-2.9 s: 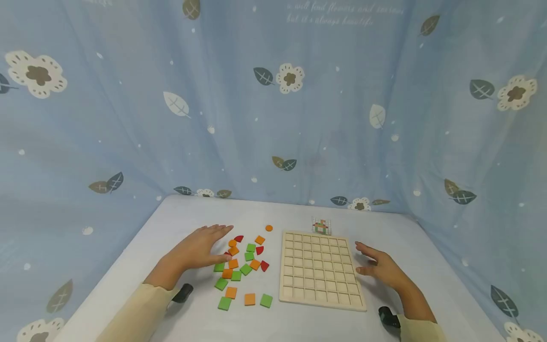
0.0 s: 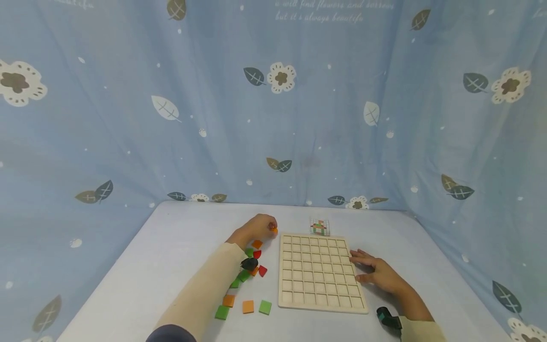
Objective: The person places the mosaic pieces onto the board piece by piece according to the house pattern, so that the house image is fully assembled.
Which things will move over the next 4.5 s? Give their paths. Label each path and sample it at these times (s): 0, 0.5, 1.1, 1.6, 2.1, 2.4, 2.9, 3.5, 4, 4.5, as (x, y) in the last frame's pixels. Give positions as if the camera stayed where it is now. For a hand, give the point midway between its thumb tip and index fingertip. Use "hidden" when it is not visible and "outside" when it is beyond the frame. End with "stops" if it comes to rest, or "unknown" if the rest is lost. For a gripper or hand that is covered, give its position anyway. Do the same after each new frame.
orange round mosaic piece: (274, 230) (287, 233) (308, 235) (317, 238) (323, 239) stops
left hand: (274, 234) (287, 235) (309, 238) (318, 242) (323, 243) (324, 244) (323, 245) (303, 239) (280, 239) (264, 240)

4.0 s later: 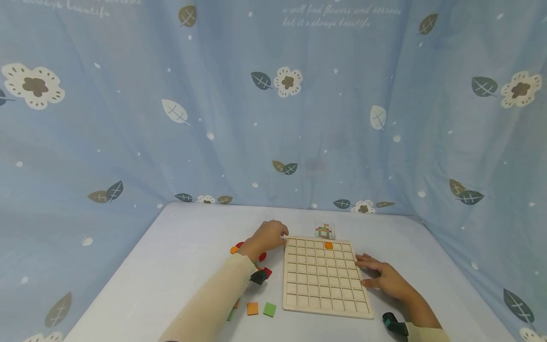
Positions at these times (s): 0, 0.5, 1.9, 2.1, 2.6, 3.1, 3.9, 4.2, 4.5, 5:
orange round mosaic piece: (234, 250) hidden (231, 249) (228, 248) (226, 248) (237, 241) (265, 242) (275, 239) (284, 241) (301, 242)
left hand: (285, 241) (269, 242) (232, 249) (227, 249) (224, 252) (236, 245) (264, 245) (275, 243) (284, 244) (300, 245)

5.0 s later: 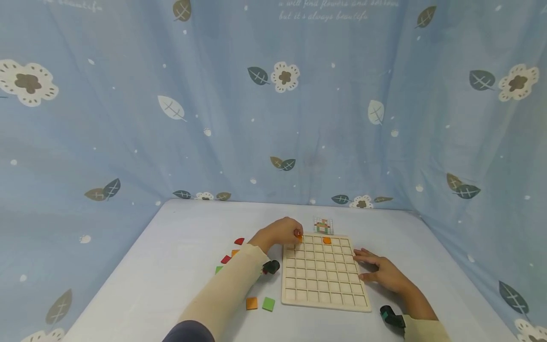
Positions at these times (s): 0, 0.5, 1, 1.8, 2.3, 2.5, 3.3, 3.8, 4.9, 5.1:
orange round mosaic piece: (299, 237) (311, 239) (318, 239) stops
left hand: (298, 241) (312, 241) (317, 241) (318, 242) (313, 240) (307, 238) (281, 239) (265, 239) (261, 245) (262, 244)

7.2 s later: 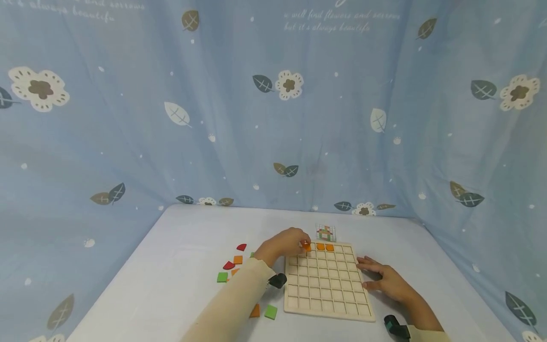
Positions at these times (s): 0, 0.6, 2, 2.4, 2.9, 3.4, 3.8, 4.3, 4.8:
orange square mosaic piece: (306, 248) (314, 252) (322, 253) stops
left hand: (307, 251) (315, 255) (323, 257) (322, 258) (314, 255) (292, 252) (272, 253) (265, 261) (269, 260)

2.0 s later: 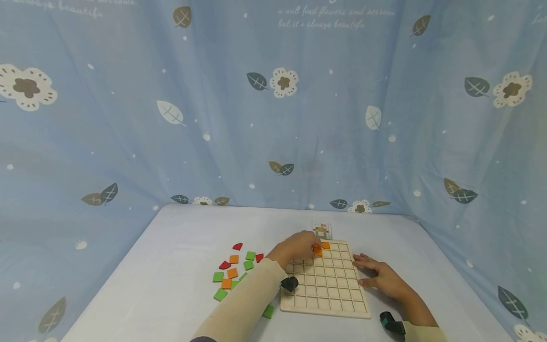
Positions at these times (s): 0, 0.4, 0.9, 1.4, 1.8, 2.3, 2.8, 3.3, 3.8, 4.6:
red quarter-circle mosaic piece: (259, 256) (259, 256) (259, 256) (259, 256) (259, 256) (263, 257) (269, 255) (280, 250) (296, 252) (316, 251)
left hand: (319, 255) (318, 257) (310, 253) (288, 251) (268, 252) (261, 260) (265, 259) (276, 254) (293, 256) (315, 255)

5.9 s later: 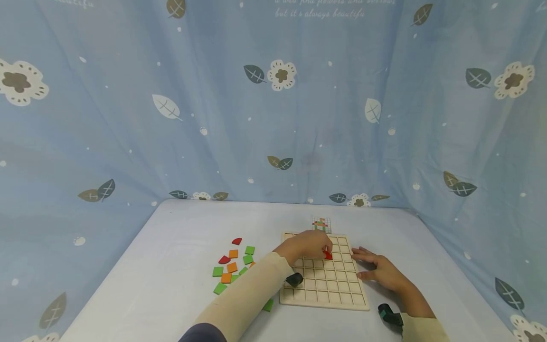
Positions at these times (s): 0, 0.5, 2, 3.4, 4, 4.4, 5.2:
green square mosaic piece: (250, 250) (250, 250) hidden (246, 248) (244, 249) (247, 248) (267, 246)
left hand: (326, 258) (325, 260) (294, 253) (244, 253) (242, 253) (245, 253) (265, 251)

